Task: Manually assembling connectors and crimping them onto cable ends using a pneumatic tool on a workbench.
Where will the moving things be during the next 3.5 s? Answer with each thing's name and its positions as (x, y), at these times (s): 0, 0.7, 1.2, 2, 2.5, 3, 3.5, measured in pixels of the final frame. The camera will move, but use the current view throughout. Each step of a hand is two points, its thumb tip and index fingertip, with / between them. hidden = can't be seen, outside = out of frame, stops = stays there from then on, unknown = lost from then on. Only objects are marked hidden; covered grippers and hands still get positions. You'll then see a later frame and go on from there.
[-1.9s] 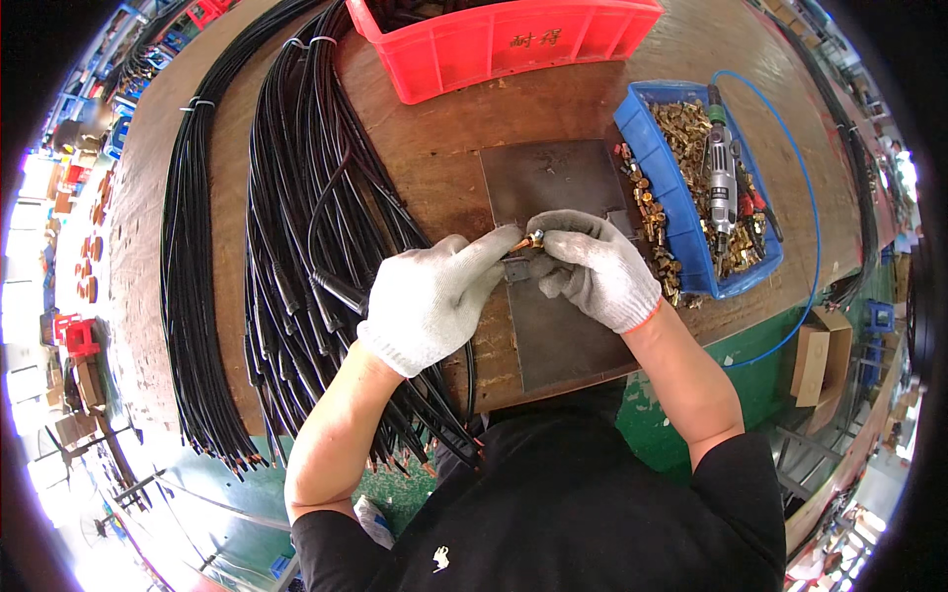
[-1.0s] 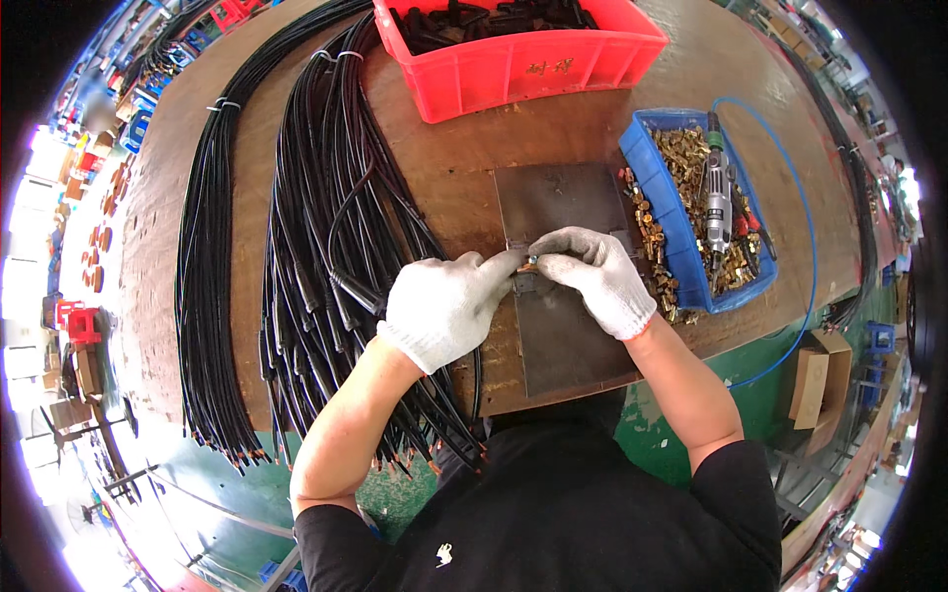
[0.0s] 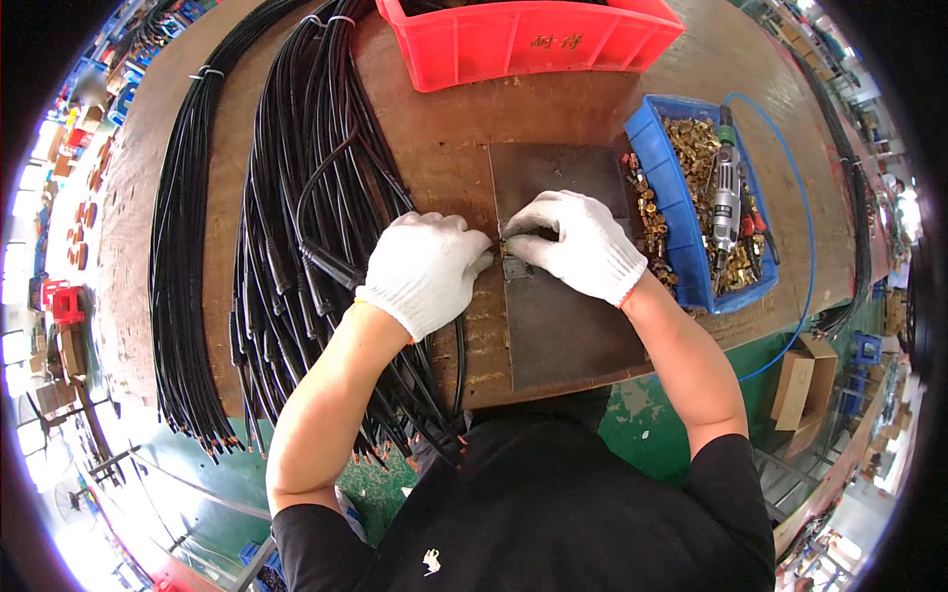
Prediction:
silver and green pneumatic tool: (726, 192) (726, 192) (730, 170) (633, 160) (574, 194) (574, 173) (574, 174)
left hand: (481, 258)/(471, 251) (470, 260)/(467, 251) (485, 251)/(480, 241) (479, 254)/(479, 241) (477, 249)/(475, 246) (479, 249)/(481, 242) (486, 244)/(485, 237)
right hand: (517, 244)/(516, 234) (537, 241)/(534, 228) (722, 186)/(747, 146) (575, 159)/(577, 113) (497, 243)/(504, 210) (492, 211)/(503, 181) (494, 196)/(494, 158)

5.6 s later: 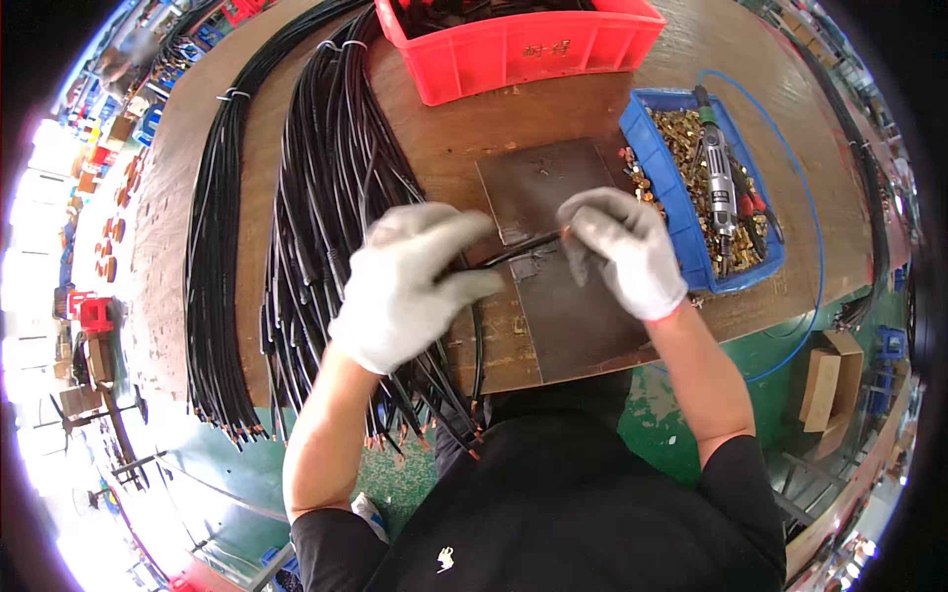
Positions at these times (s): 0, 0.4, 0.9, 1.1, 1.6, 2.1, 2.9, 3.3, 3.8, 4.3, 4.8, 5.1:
black cable with sleeve: (496, 259) (499, 247) (535, 256) (524, 256) (540, 261) (540, 265) (495, 235) (493, 252) (476, 272) (470, 293) (486, 289) (496, 290)
brass connector: (567, 232) (580, 224) (586, 241) (573, 247) (578, 250) (577, 257) (627, 230) (588, 253) (546, 271) (549, 289) (552, 306) (562, 307)
left hand: (470, 281)/(467, 228) (465, 279)/(466, 232) (507, 277)/(507, 251) (496, 275)/(494, 251) (519, 280)/(521, 252) (518, 289)/(518, 260) (442, 259)/(443, 212) (468, 286)/(457, 227) (448, 292)/(441, 247) (456, 298)/(436, 252) (453, 298)/(445, 252) (459, 302)/(454, 252)
right hand: (569, 225)/(551, 223) (600, 218)/(584, 207) (599, 244)/(588, 231) (592, 245)/(581, 234) (591, 249)/(581, 236) (588, 254)/(579, 243) (647, 235)/(637, 208) (596, 271)/(597, 230) (562, 292)/(562, 255) (537, 361)/(543, 338) (551, 339)/(568, 316) (562, 340)/(584, 307)

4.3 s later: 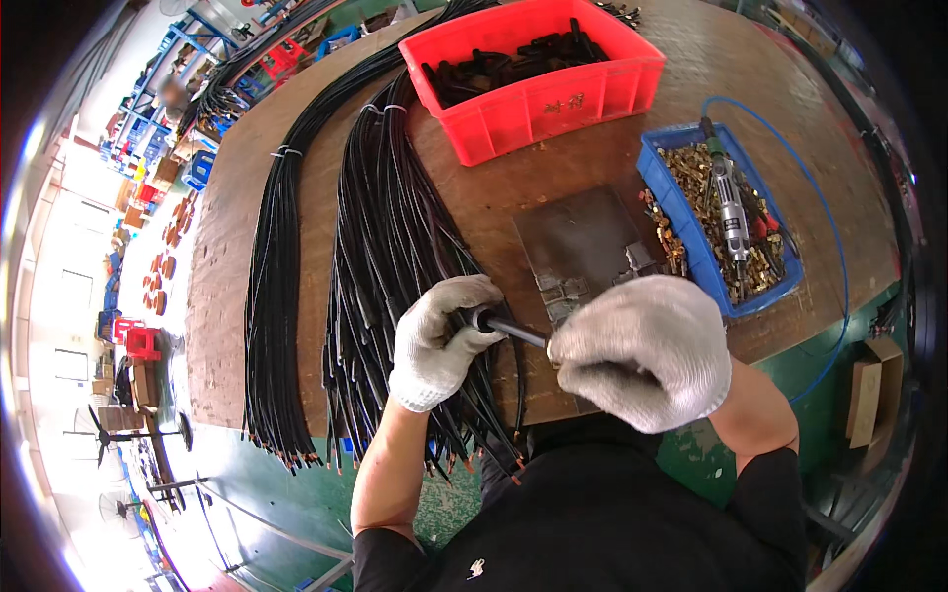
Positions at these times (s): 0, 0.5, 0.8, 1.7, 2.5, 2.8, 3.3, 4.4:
black cable with sleeve: (511, 329) (528, 324) (533, 323) (544, 318) (547, 297) (520, 227) (409, 200) (409, 249)
brass connector: (570, 321) (574, 334) (582, 335) (587, 320) (589, 280) hidden hidden (568, 253)
left hand: (501, 335)/(484, 296) (500, 336)/(492, 296) (505, 339)/(499, 296) (552, 352)/(552, 304) (552, 313)/(556, 269) (540, 248)/(544, 213) (498, 152)/(520, 209) (468, 195)/(521, 216)
right hand: (564, 380)/(564, 358) (577, 362)/(584, 340) (585, 362)/(598, 333) (602, 333)/(600, 314) (595, 285)/(586, 269) (561, 194)/(551, 206) (563, 176)/(550, 185) (593, 249)/(578, 222)

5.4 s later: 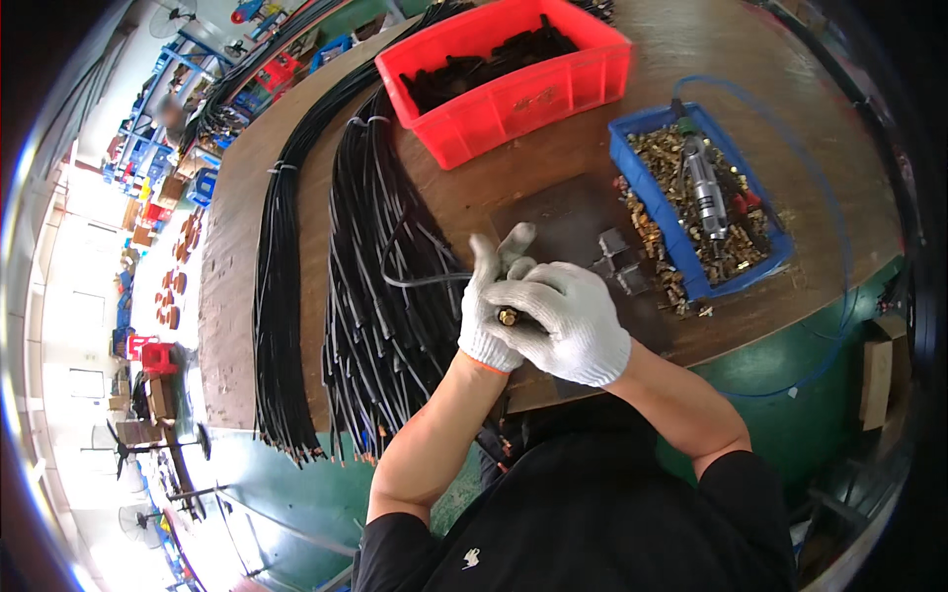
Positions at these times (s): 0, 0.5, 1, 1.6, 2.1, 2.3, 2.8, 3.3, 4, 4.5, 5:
black cable with sleeve: (422, 280) (510, 157) (505, 165) stops
black cable with sleeve: (504, 364) (504, 364) (492, 337) (476, 332) (484, 332) (487, 318) (516, 337) (533, 311) (538, 314) (542, 314) (420, 317)
left hand: (462, 242)/(522, 237) (391, 262)/(427, 258) (407, 297)/(405, 289) (446, 342)/(444, 316) (466, 340)/(473, 316) (456, 335)/(460, 314) (501, 352)/(506, 335) (528, 328)/(531, 309) (535, 326)/(534, 313) (537, 326)/(537, 311) (532, 327)/(545, 303)
right hand: (493, 329)/(496, 296) (609, 138)/(604, 128) (500, 300)/(514, 293) (513, 378)/(516, 364) (536, 340)/(535, 320) (541, 325)/(547, 314) (603, 260)/(605, 258) (671, 138)/(666, 136) (677, 142)/(678, 140) (676, 177)/(675, 165) (608, 240)/(601, 233)

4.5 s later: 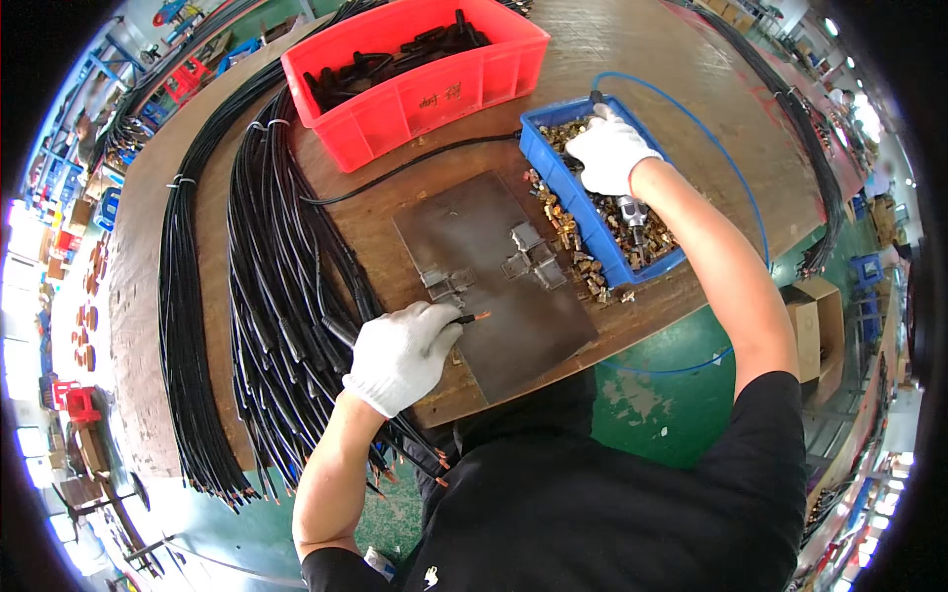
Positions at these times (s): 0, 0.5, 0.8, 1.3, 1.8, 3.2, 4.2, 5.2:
black cable with sleeve: (462, 320) (331, 337) (333, 331) (336, 327) (340, 325) (345, 325) (291, 303) (288, 299)
brass connector: hidden hidden (496, 285) (492, 290) (489, 286) (483, 291) (445, 288) (444, 293)
left hand: (454, 331)/(453, 315) (450, 333)/(461, 307) (441, 327)/(464, 291) (442, 324)/(465, 287) (451, 319)/(469, 279) (459, 313)/(459, 293) (422, 306)/(420, 298) (423, 311)/(419, 301)
right hand: (591, 166)/(588, 155) (526, 234)/(518, 227) (505, 269)/(491, 269) (498, 267)/(486, 283) (498, 265)/(481, 275) (488, 272)/(480, 284) (443, 275)/(446, 272) (517, 220)/(520, 196)

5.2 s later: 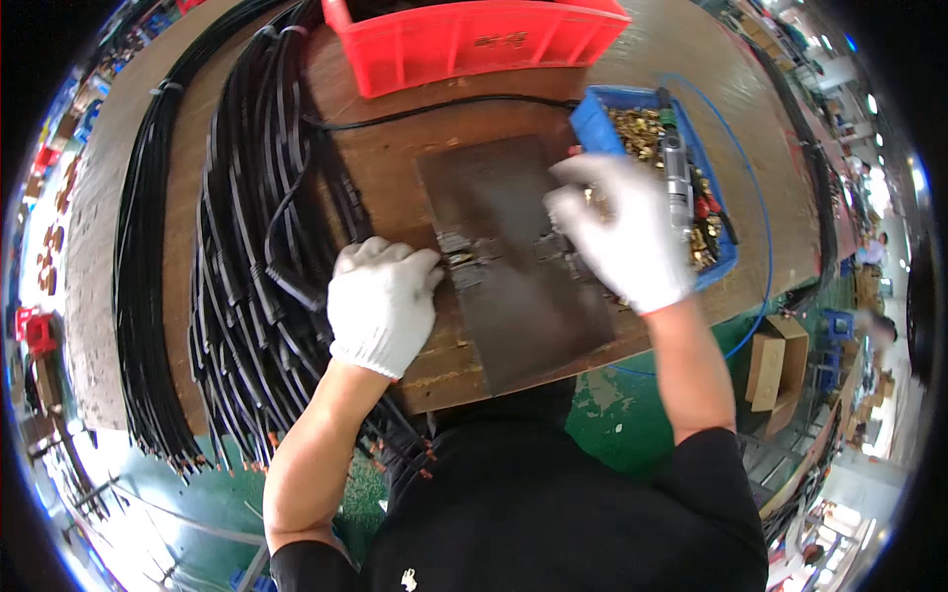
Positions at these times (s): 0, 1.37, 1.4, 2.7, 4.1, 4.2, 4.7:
silver and green pneumatic tool: (675, 170) (578, 156) (573, 157) (516, 164) (682, 173) stops
black cable with sleeve: (271, 237) (271, 231) (270, 233) (272, 226) (324, 281) (319, 277) (472, 238)
brass connector: (459, 258) (464, 252) (463, 253) (460, 248) (501, 261) (505, 265) (569, 206)
left hand: (432, 274)/(427, 262) (437, 270)/(436, 255) (437, 270)/(435, 255) (432, 265)/(427, 252) (471, 290)/(467, 265) (471, 293)/(469, 270) (405, 295)/(399, 210)
right hand: (572, 197)/(577, 172) (512, 176)/(513, 121) (509, 176)/(509, 120) (431, 222)/(427, 176) (515, 256)/(494, 246) (518, 255)/(497, 253) (587, 189)/(557, 194)

